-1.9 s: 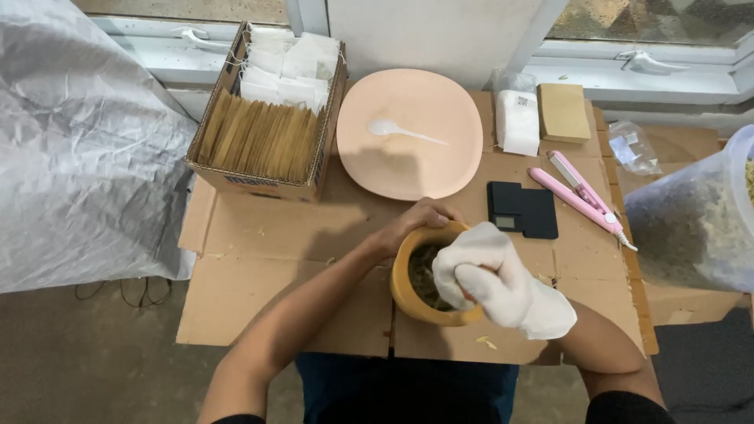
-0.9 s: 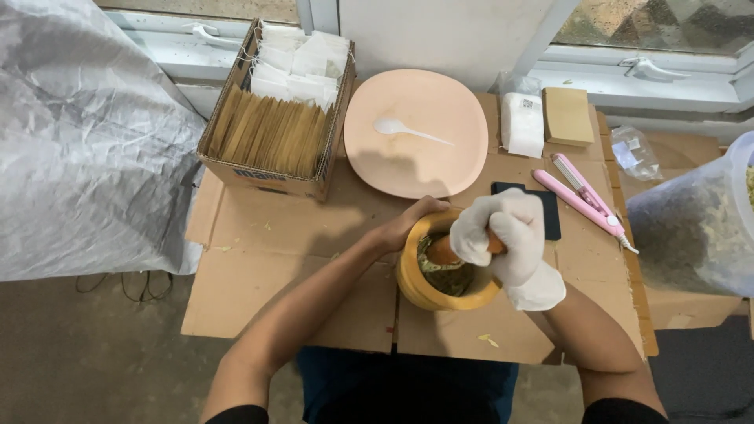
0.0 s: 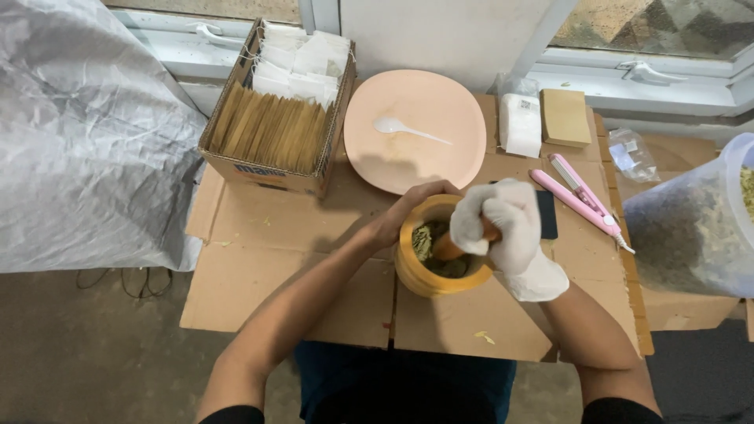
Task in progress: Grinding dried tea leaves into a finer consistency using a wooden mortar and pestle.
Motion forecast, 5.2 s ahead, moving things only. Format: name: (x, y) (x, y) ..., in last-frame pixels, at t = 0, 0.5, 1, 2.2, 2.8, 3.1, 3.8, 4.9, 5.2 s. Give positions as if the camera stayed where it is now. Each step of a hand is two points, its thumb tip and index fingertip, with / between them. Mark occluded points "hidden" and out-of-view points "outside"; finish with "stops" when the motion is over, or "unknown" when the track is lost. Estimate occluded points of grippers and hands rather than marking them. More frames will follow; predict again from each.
yellow wooden mortar: (444, 246) (445, 235) (443, 231) (439, 256) (437, 251) (441, 252) (439, 254) (443, 239) (442, 239)
wooden pestle: (464, 238) (467, 229) (463, 223) (459, 254) (450, 249) (457, 239) (456, 247) (459, 236) (459, 231)
left hand: (422, 182)/(457, 197) (411, 189)/(452, 176) (394, 163)/(452, 166) (430, 203)/(460, 203) (425, 202)/(464, 186) (429, 217)/(470, 203) (436, 198)/(467, 201) (421, 184)/(465, 187) (416, 182)/(463, 184)
right hand: (476, 211)/(466, 239) (475, 202)/(470, 231) (480, 197)/(470, 228) (468, 224)/(464, 254) (467, 222)/(456, 253) (471, 201)/(457, 227) (463, 217)/(460, 248) (478, 199)/(466, 225) (475, 204)/(455, 223)

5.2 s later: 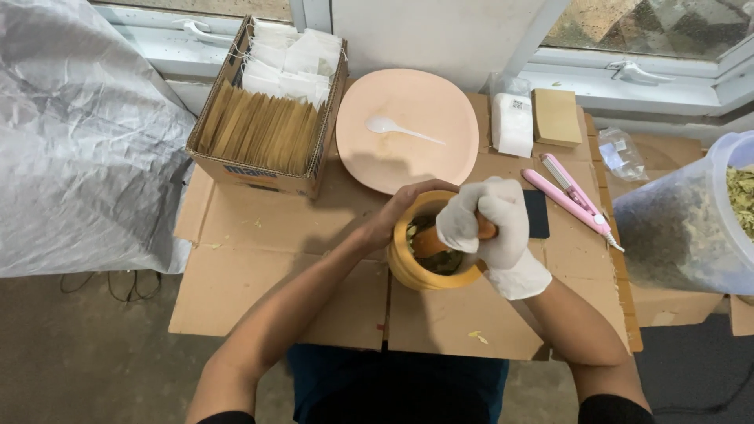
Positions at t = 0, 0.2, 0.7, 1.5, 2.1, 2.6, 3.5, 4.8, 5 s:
wooden pestle: (454, 234) (462, 230) (458, 241) (458, 237) (462, 238) (464, 233) (457, 240) (464, 231) (471, 245)
left hand: (410, 184)/(457, 186) (418, 183)/(461, 185) (424, 190)/(458, 184) (415, 180)/(452, 180) (421, 198)/(460, 187) stops
right hand: (470, 207)/(450, 226) (478, 213)/(458, 237) (474, 218)/(466, 251) (472, 225)/(474, 252) (476, 227)/(477, 249) (491, 216)/(480, 246) (481, 240)/(468, 269) (466, 205)/(456, 236) (483, 215)/(466, 251)

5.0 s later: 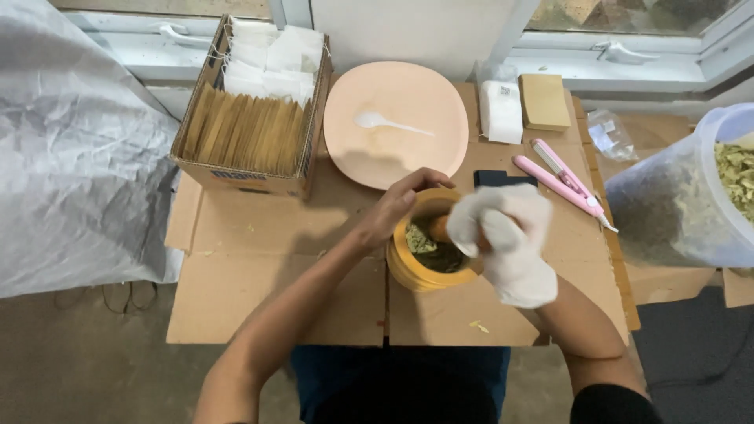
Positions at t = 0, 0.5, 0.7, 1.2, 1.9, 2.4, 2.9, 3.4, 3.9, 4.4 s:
yellow wooden mortar: (434, 240) (432, 233) (432, 231) (422, 229) (427, 226) (426, 235) (433, 230) (424, 233) (433, 229) (432, 228)
wooden pestle: (464, 231) (474, 229) (468, 226) (446, 224) (449, 219) (455, 233) (468, 227) (447, 228) (465, 221) (449, 219)
left hand: (413, 189)/(453, 176) (410, 181)/(432, 186) (406, 186)/(435, 177) (413, 163)/(425, 145) (388, 154)/(431, 178) (411, 154)/(426, 158) (414, 189)/(438, 181) (408, 179)/(418, 180) (421, 186)/(445, 186) (425, 194)/(446, 190)
right hand: (474, 199)/(459, 237) (500, 212)/(481, 241) (472, 200)/(467, 236) (460, 197)/(446, 228) (465, 191)/(448, 218) (485, 211)/(462, 235) (504, 221)/(472, 236) (470, 206)/(449, 223) (489, 210)/(460, 225) (459, 183)/(469, 215)

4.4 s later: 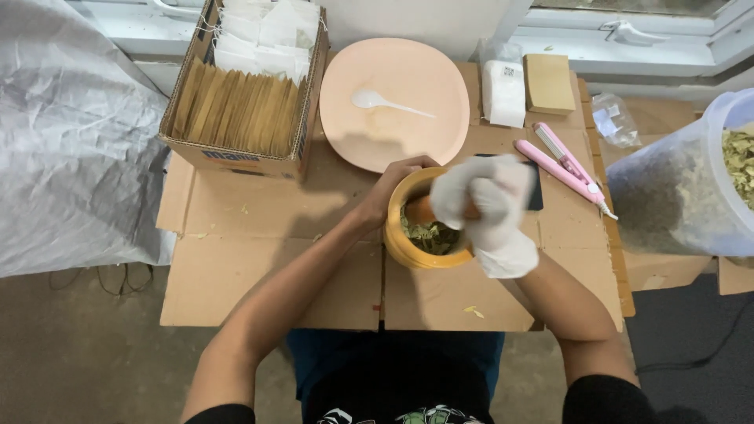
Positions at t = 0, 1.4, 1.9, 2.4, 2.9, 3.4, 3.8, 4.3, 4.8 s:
wooden pestle: (448, 208) (457, 206) (445, 217) (452, 221) (457, 228) (456, 232) (466, 231) (455, 223) (471, 218)
left hand: (423, 183)/(446, 179) (413, 174)/(457, 168) (412, 164)/(446, 171) (414, 169)/(449, 175) stops
right hand: (459, 172)/(468, 205) (424, 195)/(432, 210) (416, 208)/(418, 222) (439, 177)/(436, 226) (448, 190)/(451, 246) (451, 197)/(458, 248) (468, 215)/(463, 242) (501, 210)/(484, 242) (517, 213)/(493, 240)

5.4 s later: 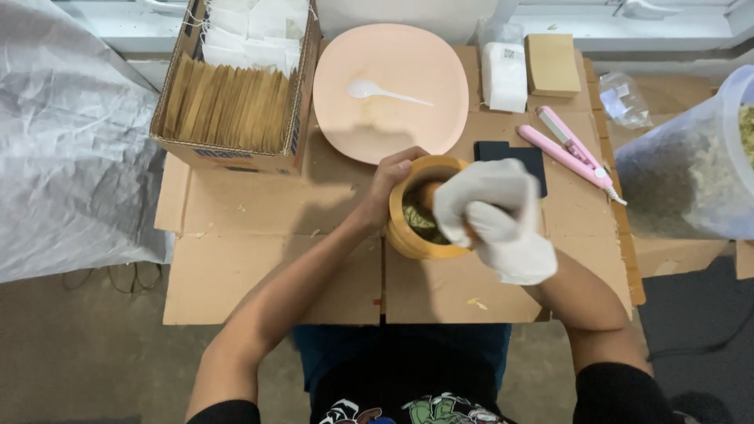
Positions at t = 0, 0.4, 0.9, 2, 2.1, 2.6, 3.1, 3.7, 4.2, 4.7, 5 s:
yellow wooden mortar: (431, 208) (444, 199) (441, 200) (429, 209) (432, 209) (430, 212) (428, 209) (428, 211) (432, 215) (432, 210) (432, 208)
wooden pestle: (454, 210) (486, 196) (463, 198) (453, 202) (466, 206) (455, 206) (450, 214) (454, 220) (462, 209) (452, 199) (466, 188)
left hand: (411, 161)/(439, 170) (405, 165)/(434, 165) (406, 164)/(428, 160) (411, 152)/(452, 157) (412, 154)/(453, 158) (413, 159)/(451, 162) (409, 158)/(449, 162) (407, 155)/(445, 164) (413, 158)/(446, 171) (410, 155)/(447, 160) (410, 152)/(447, 160)
right hand: (460, 199)/(451, 230) (518, 192)/(494, 218) (464, 181)/(450, 210) (460, 157)/(457, 193) (487, 170)/(473, 203) (464, 165)/(441, 200) (450, 157)/(455, 211) (472, 167)/(460, 229) (486, 171)/(455, 203) (470, 170)/(445, 194) (477, 160)/(446, 186)

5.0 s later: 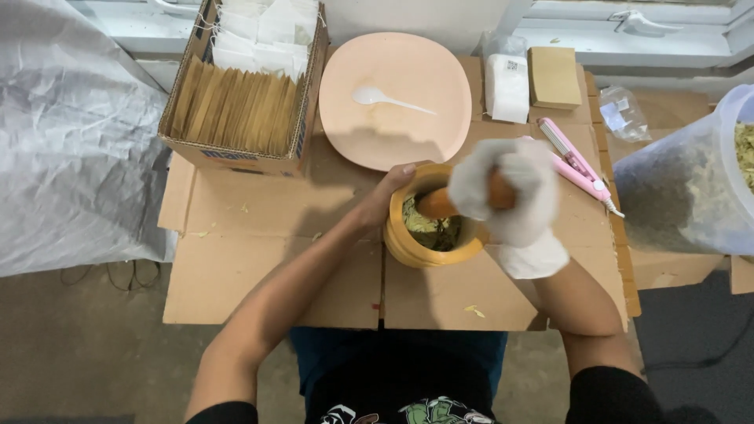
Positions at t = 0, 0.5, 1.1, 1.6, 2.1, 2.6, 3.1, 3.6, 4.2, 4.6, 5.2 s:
wooden pestle: (467, 197) (459, 206) (447, 217) (465, 224) (451, 221) (440, 213) (447, 211) (468, 221) (468, 220) (455, 210) (442, 213)
left hand: (412, 161)/(448, 169) (418, 169)/(458, 174) (420, 169)/(459, 173) (424, 170)/(455, 174) (416, 166)/(451, 176) (417, 168)/(454, 173) (413, 173)/(455, 177) (401, 205)/(453, 170) (415, 179)/(446, 180) (396, 154)/(430, 160) (396, 145)/(441, 160)
right hand: (477, 170)/(447, 195) (462, 181)/(443, 209) (448, 186)/(441, 226) (449, 182)/(455, 221) (481, 184)/(463, 224) (460, 183)/(440, 219) (464, 194)/(446, 219) (494, 214)/(467, 238) (495, 203)/(475, 238) (477, 184)/(448, 208) (472, 185)/(442, 208)

